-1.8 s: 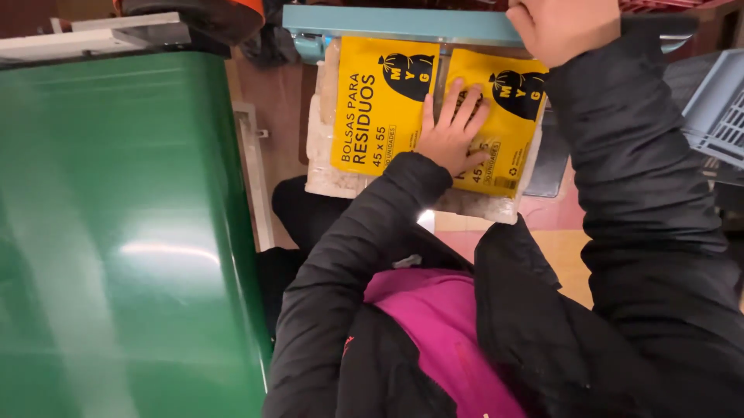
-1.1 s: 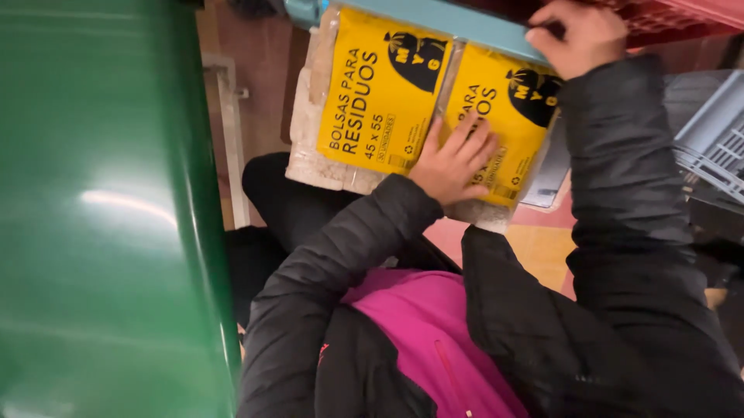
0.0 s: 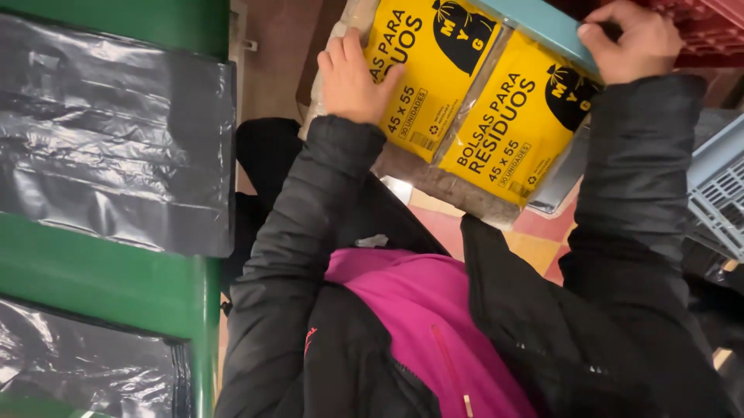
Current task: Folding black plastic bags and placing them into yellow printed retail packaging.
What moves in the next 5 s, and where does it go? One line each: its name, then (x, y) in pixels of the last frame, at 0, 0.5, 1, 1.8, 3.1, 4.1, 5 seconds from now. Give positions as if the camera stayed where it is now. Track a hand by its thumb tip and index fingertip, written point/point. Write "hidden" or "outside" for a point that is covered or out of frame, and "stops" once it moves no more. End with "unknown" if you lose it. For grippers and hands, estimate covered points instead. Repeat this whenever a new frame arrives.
light blue heat sealer arm: (541, 22) outside outside outside outside hidden hidden
filled yellow bag packet: (428, 75) (449, 35) (439, 62) (406, 155) hidden hidden hidden
filled yellow bag packet: (517, 118) (517, 118) (534, 97) (382, 104) hidden hidden hidden
stack of black plastic bags: (81, 366) (81, 366) (81, 366) (81, 366) (81, 366) (69, 398) outside
left hand: (399, 69)/(356, 27) (396, 24)/(387, 18) (405, 77)/(407, 60) (380, 159)/(368, 124) (167, 306)/(138, 309) (210, 340)/(193, 346) (193, 365)/(167, 379)
right hand: (593, 32)/(597, 20) outside/(683, 3) (549, 109)/(574, 90) (439, 161)/(477, 120) (167, 165)/(107, 145) (216, 314)/(180, 314) (186, 347)/(161, 349)

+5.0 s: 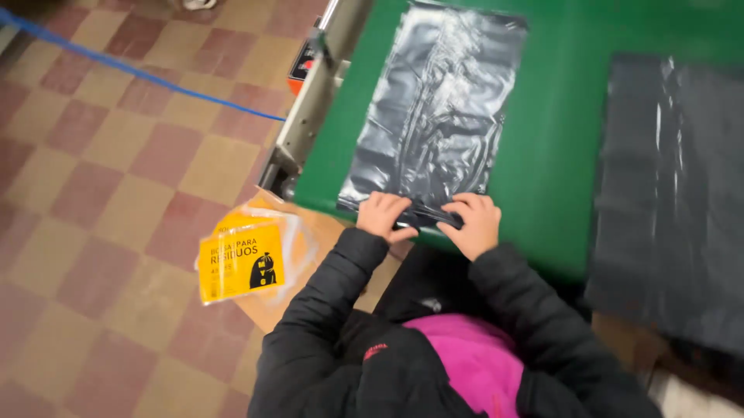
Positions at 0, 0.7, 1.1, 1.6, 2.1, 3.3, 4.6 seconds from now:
stack of black plastic bags: (436, 110) (427, 133) (458, 144) (452, 123) (449, 122) (455, 164) (441, 179)
stack of black plastic bags: (674, 192) (674, 192) (674, 192) (674, 192) (674, 192) (674, 192) (673, 223)
left hand: (417, 225)/(408, 200) (407, 235)/(410, 220) (398, 155)/(393, 149) (404, 121)/(399, 124) (403, 121)/(397, 125) (414, 208)/(418, 166) (586, 273)/(623, 271)
right hand: (442, 226)/(449, 206) (477, 229)/(471, 211) (549, 195)/(548, 184) (526, 84)/(533, 58) (519, 80)/(522, 64) (479, 173)/(498, 143) (606, 317)/(615, 300)

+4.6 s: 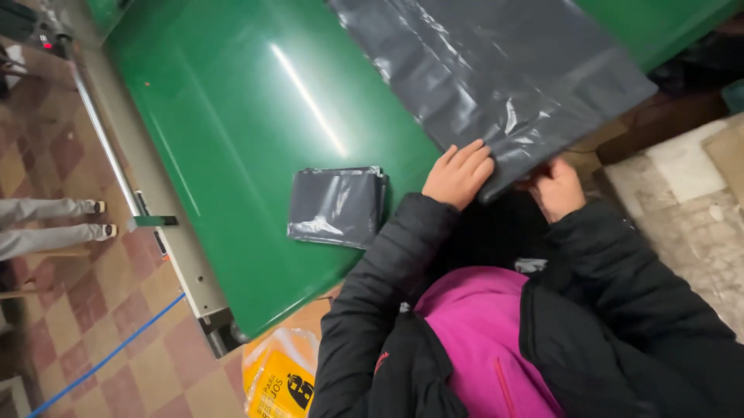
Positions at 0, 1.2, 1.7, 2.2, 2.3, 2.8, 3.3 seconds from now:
stack of black plastic bags: (488, 70) (477, 107) (502, 126) (475, 117) (469, 108) (490, 98) (541, 97)
left hand: (477, 172)/(490, 151) (383, 95)/(381, 107) (388, 108)/(382, 114) (450, 104)/(434, 75) (472, 107)/(454, 71) (471, 170)/(459, 161) (479, 79)/(465, 85)

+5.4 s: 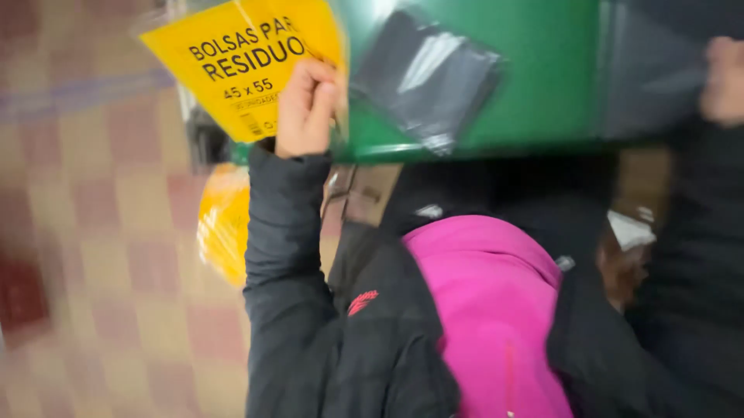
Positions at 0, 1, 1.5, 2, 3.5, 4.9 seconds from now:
stack of black plastic bags: (425, 79) (425, 79) (425, 79) (425, 79) (425, 79) (446, 124)
stack of black plastic bags: (663, 64) (556, 115) (527, 116) (500, 128) (497, 137) hidden
yellow printed packaging sleeve: (250, 64) (490, 7) (451, 16) hidden (478, 55) hidden
left hand: (332, 86)/(334, 84) (523, 48)/(518, 39) (520, 35)/(505, 32) unknown
right hand: (693, 32)/(711, 44) (592, 119)/(600, 91) (552, 92)/(558, 60) (519, 111)/(531, 59) (534, 89)/(522, 87) unknown

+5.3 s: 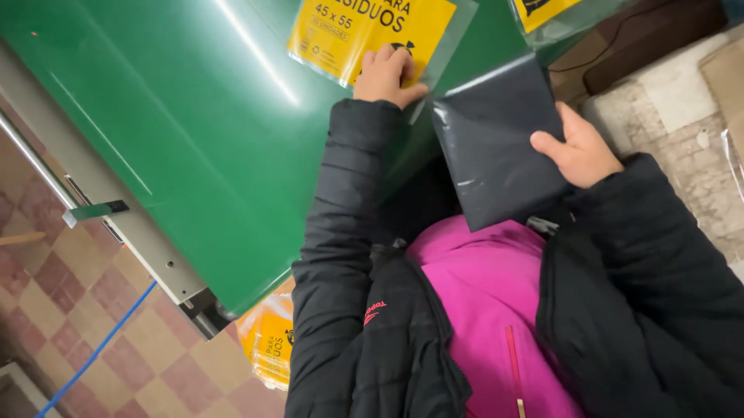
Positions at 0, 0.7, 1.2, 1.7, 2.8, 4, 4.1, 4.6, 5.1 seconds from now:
stack of black plastic bags: (500, 142) (439, 138) (427, 116) (433, 181) hidden hidden hidden hidden hidden
yellow printed packaging sleeve: (558, 12) (558, 12) (558, 12) (558, 12) (558, 12) outside outside (672, 174) (708, 210)
yellow printed packaging sleeve: (374, 29) (376, 18) (376, 17) (390, 89) outside outside outside (735, 144) (700, 141)
left hand: (421, 86)/(407, 70) (422, 81)/(414, 56) (372, 96)/(355, 99) (373, 174)/(363, 172) outside (654, 15)/outside (688, 62)/outside (661, 144)/(657, 143) (679, 84)/(665, 88)
right hand: (531, 135)/(527, 104) (458, 124)/(457, 84) (449, 65)/(467, 42) (472, 120)/(457, 127) outside outside outside (735, 201)/(716, 180) outside

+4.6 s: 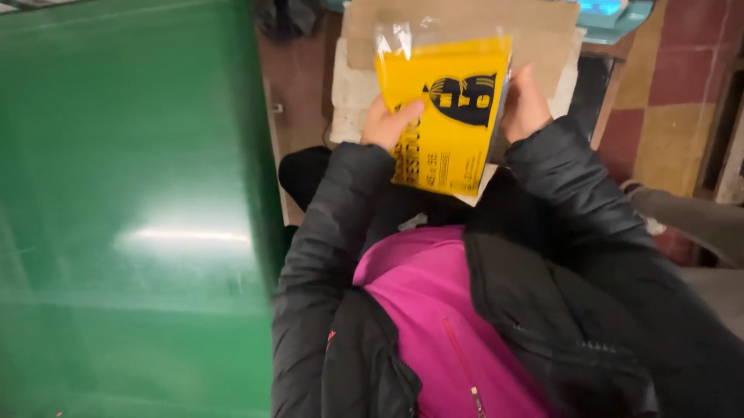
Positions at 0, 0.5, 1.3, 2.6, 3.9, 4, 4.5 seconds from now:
yellow printed packaging sleeve: (458, 110) (525, 73) (594, 28) (572, 40) (575, 29) stops
yellow printed packaging sleeve: (444, 114) (433, 101) (457, 23) (419, 43) (425, 48) (429, 46) (438, 43)
left hand: (423, 111)/(425, 96) (379, 43)/(379, 45) outside (545, 71)/(557, 9) (476, 117)/(445, 83) (463, 113)/(435, 84) (423, 45)/(369, 28)
right hand: (527, 64)/(497, 58) (578, 18)/(577, 23) outside unknown

